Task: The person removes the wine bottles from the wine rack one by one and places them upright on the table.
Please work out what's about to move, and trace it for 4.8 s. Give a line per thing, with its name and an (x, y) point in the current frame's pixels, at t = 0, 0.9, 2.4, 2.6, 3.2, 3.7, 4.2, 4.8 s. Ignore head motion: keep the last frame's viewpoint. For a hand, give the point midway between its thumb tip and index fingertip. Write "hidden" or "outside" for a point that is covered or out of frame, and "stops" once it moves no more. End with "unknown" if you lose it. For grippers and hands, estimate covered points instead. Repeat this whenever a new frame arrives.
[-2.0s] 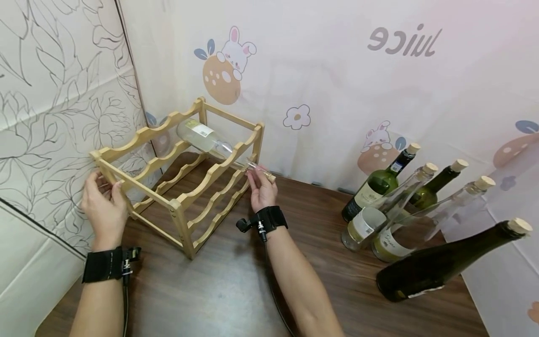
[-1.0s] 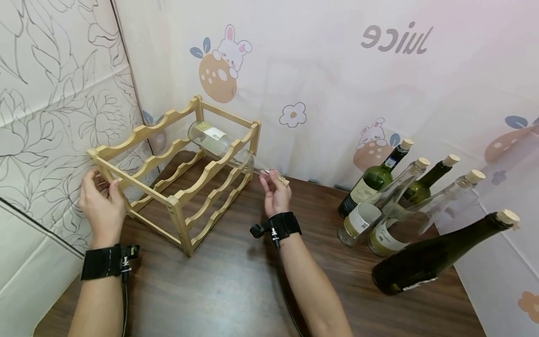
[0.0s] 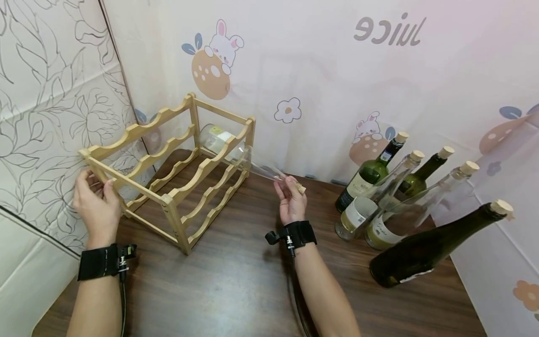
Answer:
clear glass wine bottle with cork: (245, 158) (253, 161) (272, 174) (274, 174) (279, 177) (283, 178) (290, 180) (296, 182)
right hand: (297, 177) (306, 183) (324, 192) (326, 194) (334, 196) (340, 197) (347, 199) (354, 200)

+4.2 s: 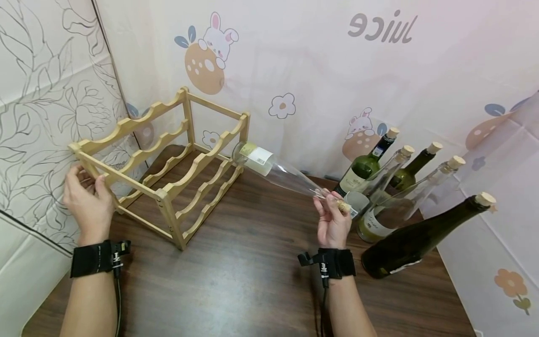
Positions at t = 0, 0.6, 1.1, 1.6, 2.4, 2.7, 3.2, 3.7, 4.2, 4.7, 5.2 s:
clear glass wine bottle with cork: (285, 175) (291, 177) (294, 178) (295, 177) (306, 182) (314, 184) (321, 189) (325, 195) (327, 204) (330, 210) (338, 217)
right hand: (341, 194) (347, 195) (347, 194) (351, 188) (359, 180) (368, 176) (376, 174) (382, 173) (379, 177) (378, 179) (385, 179)

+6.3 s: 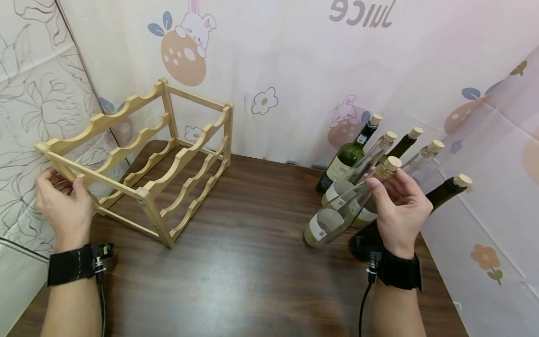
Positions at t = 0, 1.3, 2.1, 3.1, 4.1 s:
clear glass wine bottle with cork: (344, 209) (356, 212) (357, 213) (357, 213) (359, 218)
left hand: (72, 172) (71, 171) (72, 171) (62, 168) (34, 158)
right hand: (388, 172) (399, 175) (400, 177) (404, 176) (382, 205)

